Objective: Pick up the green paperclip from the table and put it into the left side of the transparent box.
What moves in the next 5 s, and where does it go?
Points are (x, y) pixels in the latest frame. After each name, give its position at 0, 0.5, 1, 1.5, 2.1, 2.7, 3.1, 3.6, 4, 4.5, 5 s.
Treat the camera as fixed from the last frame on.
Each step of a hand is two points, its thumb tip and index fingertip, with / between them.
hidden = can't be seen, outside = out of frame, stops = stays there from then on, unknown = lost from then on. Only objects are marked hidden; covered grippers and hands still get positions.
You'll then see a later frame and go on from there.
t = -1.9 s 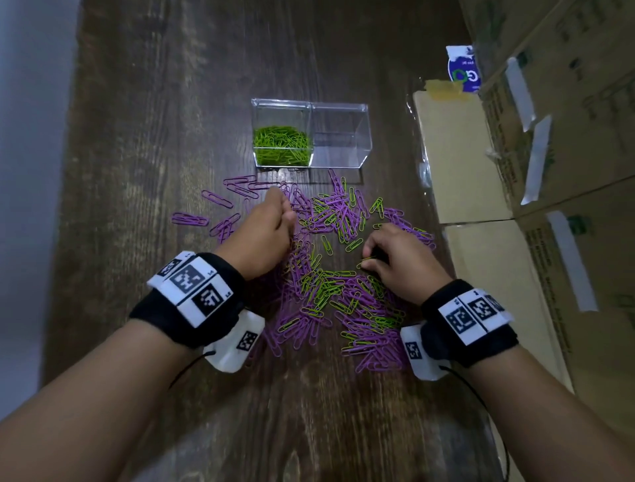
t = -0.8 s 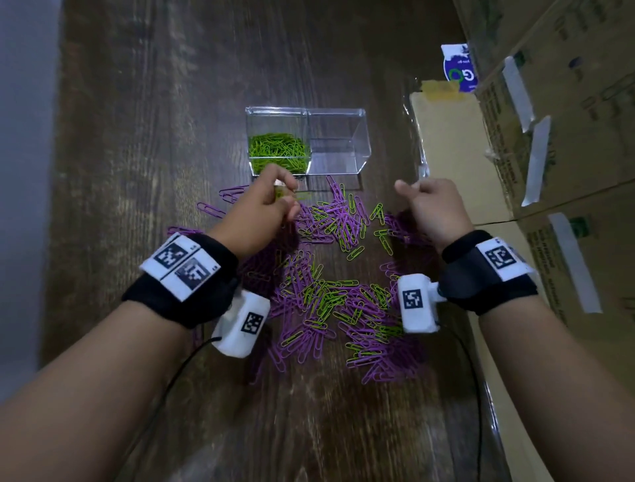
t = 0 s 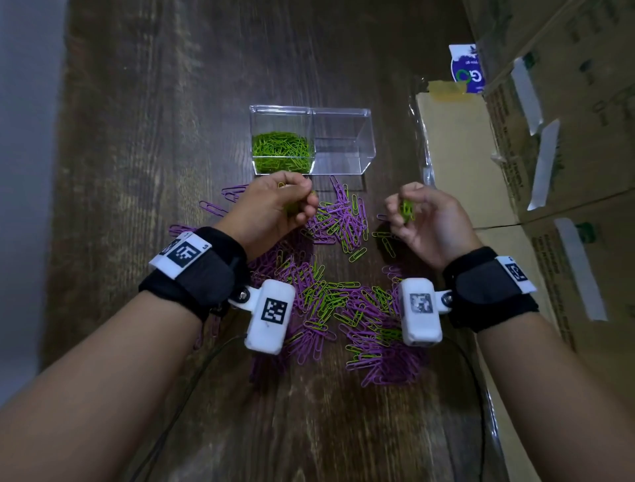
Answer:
bunch of green paperclips: (406, 209) hidden hidden hidden (396, 222) hidden hidden hidden hidden hidden hidden
left hand: (310, 184)/(307, 186) (334, 211)/(323, 207) (313, 222)/(312, 219) (337, 230)/(331, 229) (314, 207)/(325, 214) (332, 224)/(329, 216) (311, 225)/(311, 218) (316, 226)/(304, 209) (312, 225)/(304, 216) (261, 187)/(259, 183) (282, 127)/(271, 122)
right hand: (401, 198)/(409, 197) (337, 214)/(349, 209) (381, 228)/(381, 227) (341, 244)/(359, 241) (402, 209)/(390, 214) (357, 212)/(366, 214) (332, 223)/(352, 228) (328, 227)/(339, 225) (334, 227)/(339, 229) (299, 121)/(305, 127) (334, 131)/(312, 123)

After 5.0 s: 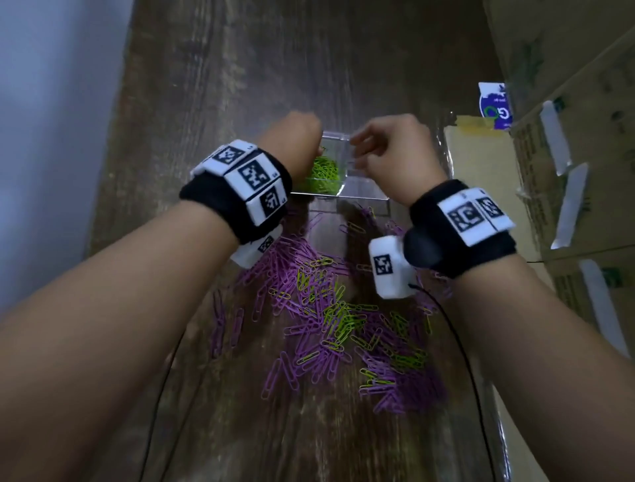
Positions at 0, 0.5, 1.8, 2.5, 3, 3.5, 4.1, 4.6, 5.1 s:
green paperclip: hidden hidden (394, 234) (394, 234) (394, 234) (394, 234) (390, 229) (421, 211) hidden
left hand: (318, 151)/(308, 146) (355, 165)/(349, 161) (342, 246)/(353, 235) (339, 241)/(340, 239) (330, 241)/(337, 233) (327, 214)/(343, 215) (381, 258)/(373, 256) (282, 208)/(290, 192) (331, 262)/(324, 254)
right hand: (368, 159)/(348, 150) (383, 209)/(385, 215) (416, 239)/(413, 240) (394, 250)/(406, 251) (398, 254)/(399, 254) (426, 222)/(435, 227) (385, 235)/(398, 238) (418, 213)/(427, 209) (371, 220)/(376, 239)

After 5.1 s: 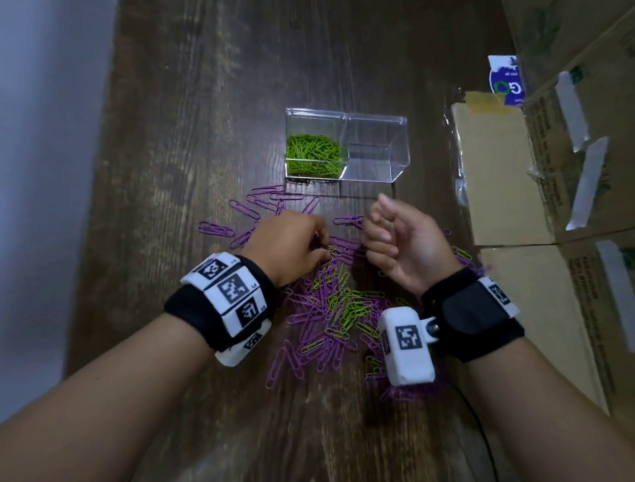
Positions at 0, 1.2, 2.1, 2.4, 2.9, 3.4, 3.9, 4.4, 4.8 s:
bunch of green paperclips: hidden (414, 240) hidden hidden (421, 281) (436, 274) (453, 266) (469, 258) (420, 254)
left hand: (334, 247)/(326, 239) (313, 260)/(296, 265) (304, 278)/(299, 265) (291, 269)/(301, 266) (344, 264)/(325, 283) (356, 302)/(349, 268) (322, 286)/(314, 268) (338, 271)/(315, 259) (291, 261)/(290, 258)
right hand: (375, 201)/(380, 221) (411, 248)/(416, 240) (355, 323)/(366, 306) (357, 312)/(370, 311) (430, 261)/(430, 276) (405, 249)/(417, 263) (390, 251)/(395, 260) (475, 222)/(486, 252) (413, 227)/(399, 241)

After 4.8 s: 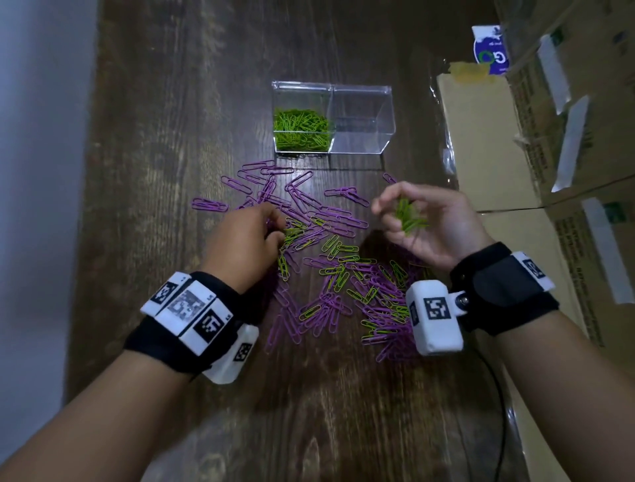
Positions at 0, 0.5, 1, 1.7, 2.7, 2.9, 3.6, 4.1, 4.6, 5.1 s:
bunch of green paperclips: hidden hidden hidden hidden hidden hidden hidden hidden (266, 190) (273, 222)
left hand: (283, 233)/(282, 229) (356, 247)/(327, 241) (345, 243)/(335, 239) (277, 123)/(275, 130) (296, 150)/(301, 151) (293, 234)/(292, 227) (296, 232)/(297, 217) (295, 218)/(299, 214) (261, 198)/(278, 197) (261, 229)/(258, 226)
right hand: (399, 188)/(386, 202) (361, 262)/(372, 252) (358, 262)/(364, 264) (340, 123)/(339, 127) (327, 210)/(325, 213) (312, 222)/(323, 222) (365, 216)/(360, 209) (311, 228)/(307, 227) (317, 217)/(314, 219) (286, 255)/(287, 243)

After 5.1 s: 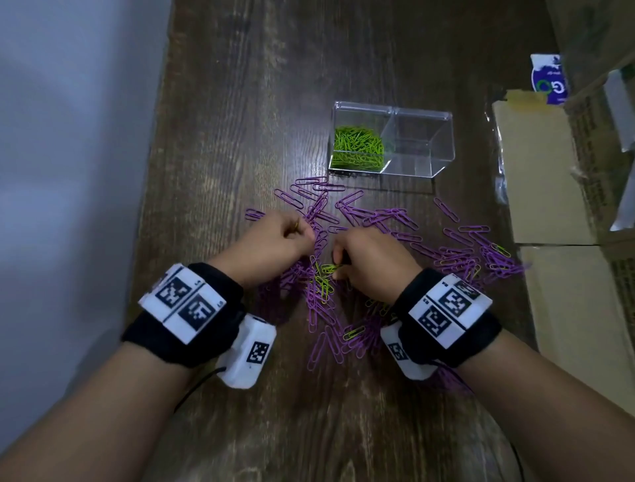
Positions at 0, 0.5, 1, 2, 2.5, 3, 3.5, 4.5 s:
bunch of green paperclips: hidden (377, 230) (434, 229) hidden hidden hidden hidden hidden
bunch of green paperclips: (326, 240) (330, 271) (324, 256) hidden hidden hidden hidden hidden
left hand: (314, 246)/(313, 243) (333, 284)/(325, 281) (326, 239)/(323, 247) (336, 261)/(332, 248) (329, 176)/(324, 182) (364, 115)/(363, 103) (312, 237)/(319, 227) (282, 284)/(267, 281)
right hand: (333, 273)/(335, 261) (366, 241)/(377, 246) (425, 219)/(428, 238) (338, 237)/(347, 242) (396, 126)/(395, 130) (402, 120)/(384, 114) (316, 292)/(321, 280) (313, 285)/(327, 278)

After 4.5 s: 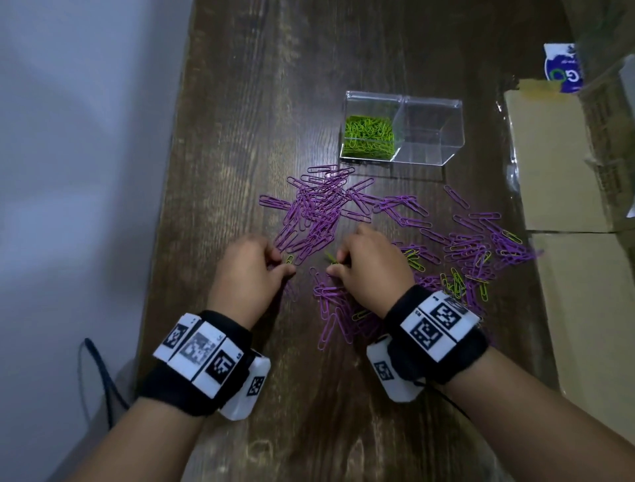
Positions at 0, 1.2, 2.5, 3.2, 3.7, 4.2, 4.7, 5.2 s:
green paperclip: hidden hidden (385, 244) (392, 243) (346, 225) hidden hidden hidden
left hand: (295, 266)/(280, 263) (406, 250)/(402, 246) (366, 222)/(372, 230) (394, 242)/(383, 238) (348, 231)/(360, 224) (372, 314)/(363, 303) (354, 248)/(343, 253) (395, 271)/(397, 280)
right hand: (324, 268)/(338, 261) (466, 215)/(456, 230) (400, 237)/(411, 244) (417, 270)/(429, 276) (415, 271)/(423, 279) (463, 266)/(447, 253) (407, 290)/(412, 278) (428, 286)/(427, 284)

